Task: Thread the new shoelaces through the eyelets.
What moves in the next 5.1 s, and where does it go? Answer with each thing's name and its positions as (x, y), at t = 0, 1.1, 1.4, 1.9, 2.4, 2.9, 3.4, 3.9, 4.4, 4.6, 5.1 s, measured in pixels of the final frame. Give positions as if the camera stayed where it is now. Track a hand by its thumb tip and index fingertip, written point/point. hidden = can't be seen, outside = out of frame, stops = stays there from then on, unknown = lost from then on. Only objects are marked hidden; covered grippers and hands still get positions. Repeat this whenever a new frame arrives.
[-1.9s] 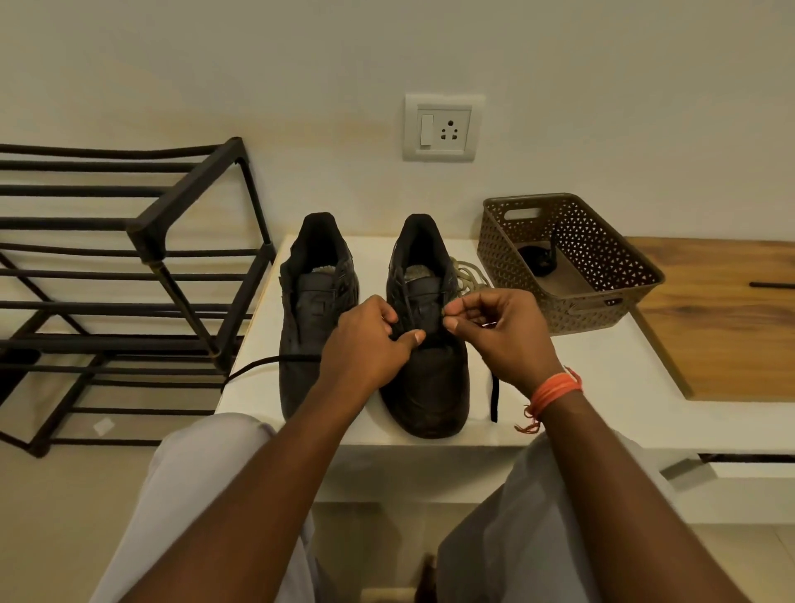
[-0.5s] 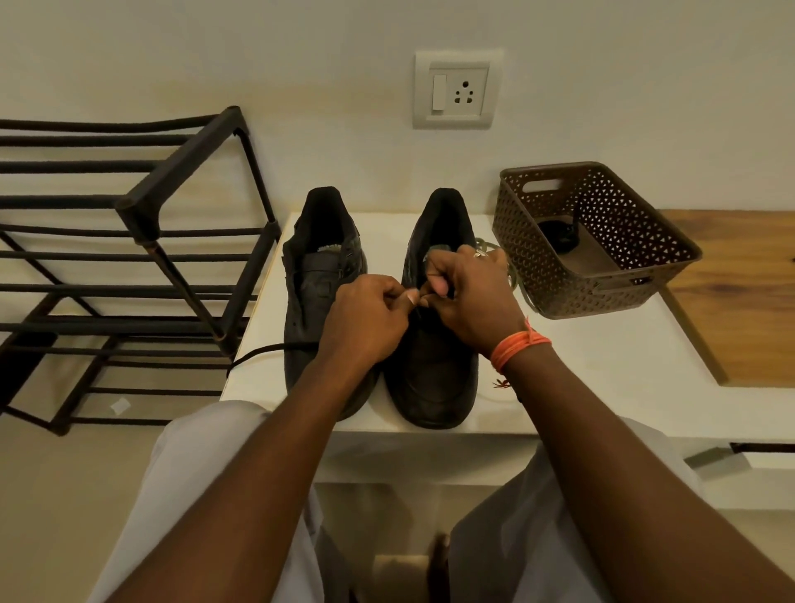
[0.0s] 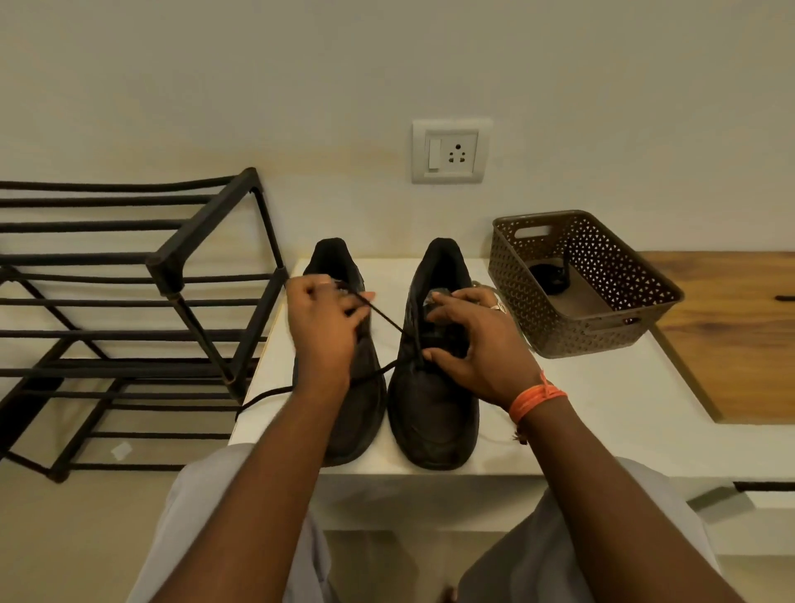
black shoelace: (395, 326) (391, 338) (409, 363) (398, 325) (427, 352) (427, 342) (452, 364) (457, 363) (448, 330) (428, 322) (447, 338)
left hand: (318, 278)/(329, 276) (355, 300)/(348, 282) (395, 315)/(395, 313) (401, 330)/(384, 315) (423, 346)/(446, 328) (424, 314)/(420, 326) (448, 388)/(462, 311) (466, 367)/(458, 359) (420, 318)/(428, 318) (351, 306)/(353, 294) (421, 324)/(424, 324)
right hand: (425, 350)/(427, 314) (418, 385)/(442, 307) (426, 384)/(446, 305) (438, 380)/(449, 300) (438, 417)/(437, 377) (414, 384)/(397, 386) (468, 341)/(454, 359) (461, 332)/(454, 357) (475, 331)/(473, 332) (499, 331)/(488, 325) (477, 347)/(476, 341)

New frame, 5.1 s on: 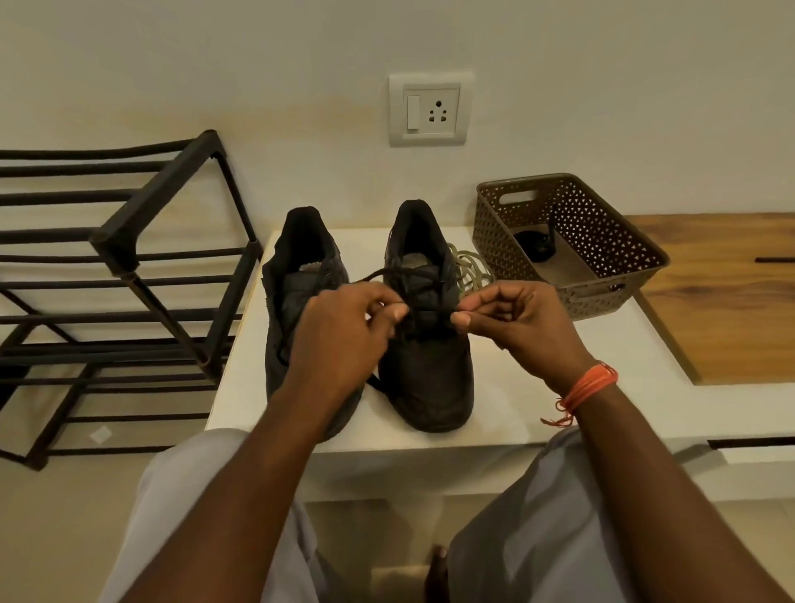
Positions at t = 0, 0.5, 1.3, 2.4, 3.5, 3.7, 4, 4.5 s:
black shoelace: (430, 311) (428, 321) (430, 334) (431, 311) (442, 308) (441, 311) (443, 308) (463, 318)
left hand: (401, 296)/(405, 296) (418, 323)/(423, 322) (439, 334)/(445, 326) (428, 293)/(433, 294) (437, 301)/(432, 292) (425, 303)/(421, 303) (435, 302)/(435, 299) (435, 332)/(422, 297)
right hand: (460, 319)/(459, 312) (441, 327)/(440, 310) (444, 337)/(445, 333) (434, 309)/(458, 304) (452, 300)/(455, 302) (453, 304)/(454, 302) (454, 305)/(458, 299) (503, 357)/(503, 361)

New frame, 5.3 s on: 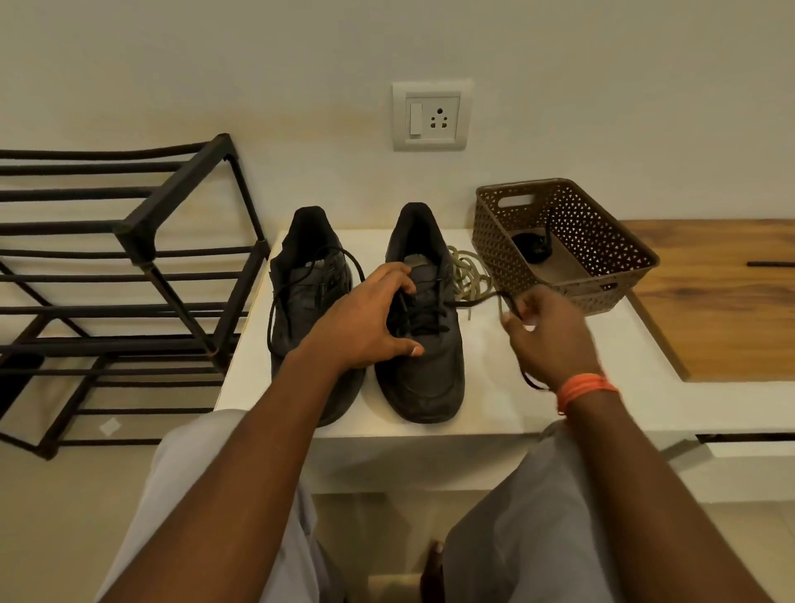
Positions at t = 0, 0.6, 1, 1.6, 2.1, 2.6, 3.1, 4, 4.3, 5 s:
black shoelace: (470, 302) (440, 308) (430, 319) (455, 308) (430, 311) (427, 317) (420, 297) (408, 303) (407, 298) (400, 290)
left hand: (425, 349)/(417, 292) (417, 354)/(407, 282) (418, 351)/(407, 278) (420, 351)/(409, 278) (397, 311)/(381, 292) (428, 314)/(436, 301) (393, 281)/(382, 290) (398, 295)/(401, 300) (396, 296)/(397, 294) (387, 287)/(394, 283)
right hand: (505, 309)/(515, 315) (469, 289)/(471, 307) (440, 308)/(451, 316) (492, 296)/(491, 312) (450, 291)/(446, 291) (433, 318)/(444, 307) (433, 289)/(425, 286) (424, 295)/(413, 303) (421, 292)/(413, 298) (414, 284)/(410, 283)

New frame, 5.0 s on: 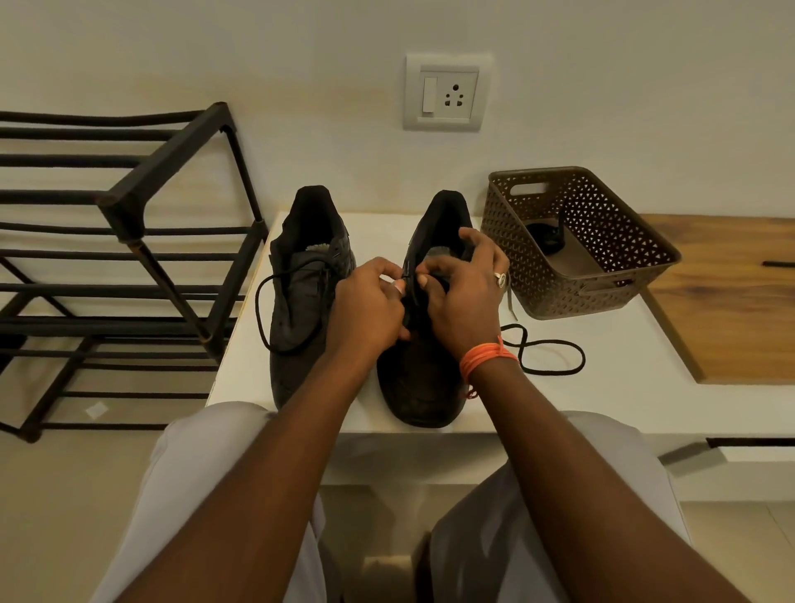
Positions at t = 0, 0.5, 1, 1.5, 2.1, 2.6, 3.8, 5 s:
black shoelace: (410, 279) (384, 304) (390, 256) (392, 278) (369, 251) (388, 255) (413, 273) (404, 285)
left hand: (397, 276)/(404, 272) (348, 226)/(353, 223) (371, 225)/(369, 241) (373, 227)/(365, 217) (269, 202)/(262, 194) (352, 225)/(348, 229) (399, 260)/(425, 231) (342, 276)/(338, 276)
right hand: (425, 274)/(420, 272) (430, 293)/(432, 268) (433, 293)/(428, 264) (433, 291)/(430, 260) (432, 300)/(441, 248) (431, 299)/(452, 240) (413, 307)/(399, 308) (468, 297)/(458, 289)

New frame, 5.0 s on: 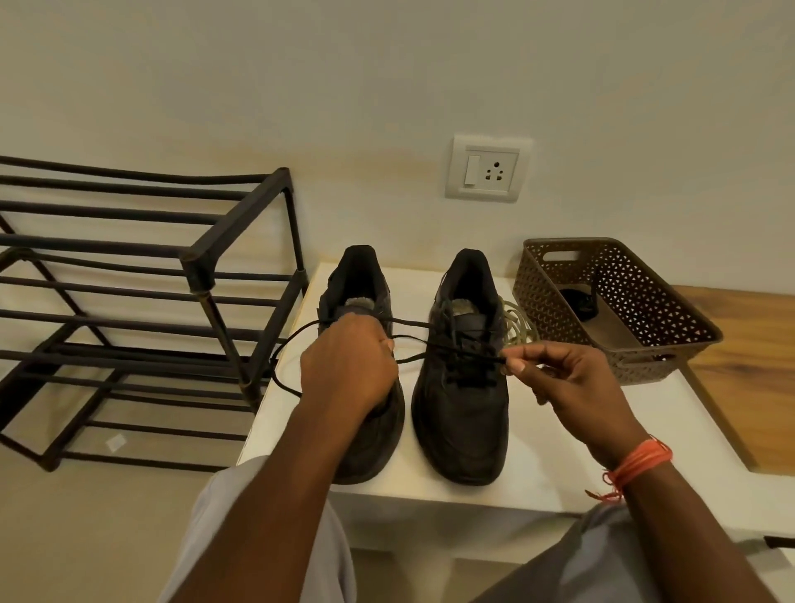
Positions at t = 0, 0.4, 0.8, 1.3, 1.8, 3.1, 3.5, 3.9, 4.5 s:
black shoelace: (447, 348) (476, 358) (487, 351) (478, 336) (481, 341) (491, 341) (504, 335) (501, 355) (490, 354)
black sneaker: (462, 368) (462, 368) (462, 368) (471, 368) stops
left hand: (388, 335)/(382, 333) (479, 356)/(490, 331) (504, 347)/(503, 332) (477, 312)/(478, 314) (482, 322)/(481, 318) (482, 324)/(482, 322) (490, 347)/(474, 315) (491, 348)/(463, 295) (485, 391)/(473, 311)
right hand: (511, 364)/(502, 356) (490, 363)/(487, 358) (497, 359)/(498, 356) (483, 354)/(506, 351) (481, 344)/(507, 339) (505, 331)/(505, 326) (529, 318)/(516, 319) (532, 368)/(526, 372) (507, 334)/(510, 337)

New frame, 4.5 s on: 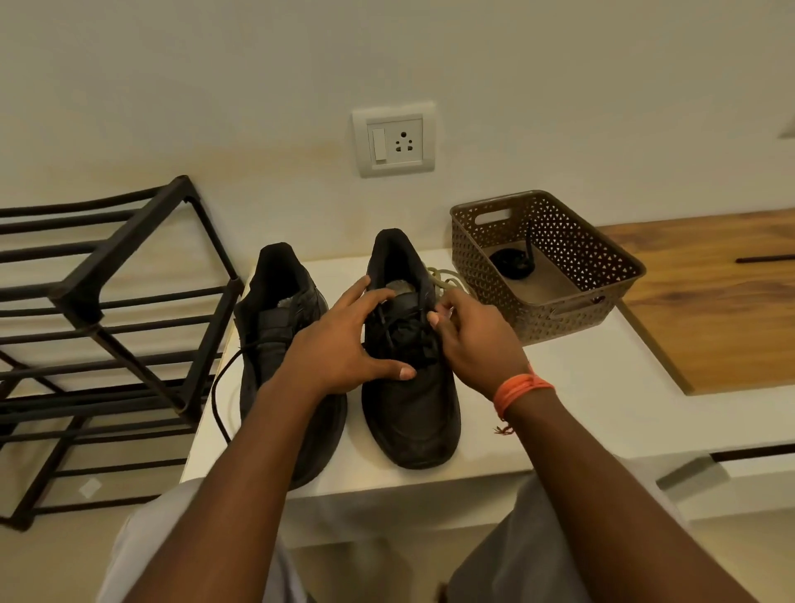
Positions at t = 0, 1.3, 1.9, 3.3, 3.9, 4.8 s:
black shoelace: (416, 331) (421, 330) (447, 306) (388, 308) (381, 301) (382, 301)
left hand: (414, 370)/(396, 290) (405, 334)/(397, 291) (397, 317)/(367, 264) (386, 302)/(383, 307) (378, 295)/(378, 302) (370, 287)/(370, 294)
right hand: (429, 308)/(434, 310) (441, 305)/(443, 311) (468, 302)/(468, 317) (393, 289)/(381, 291) (394, 293)/(392, 280) (396, 309)/(390, 275)

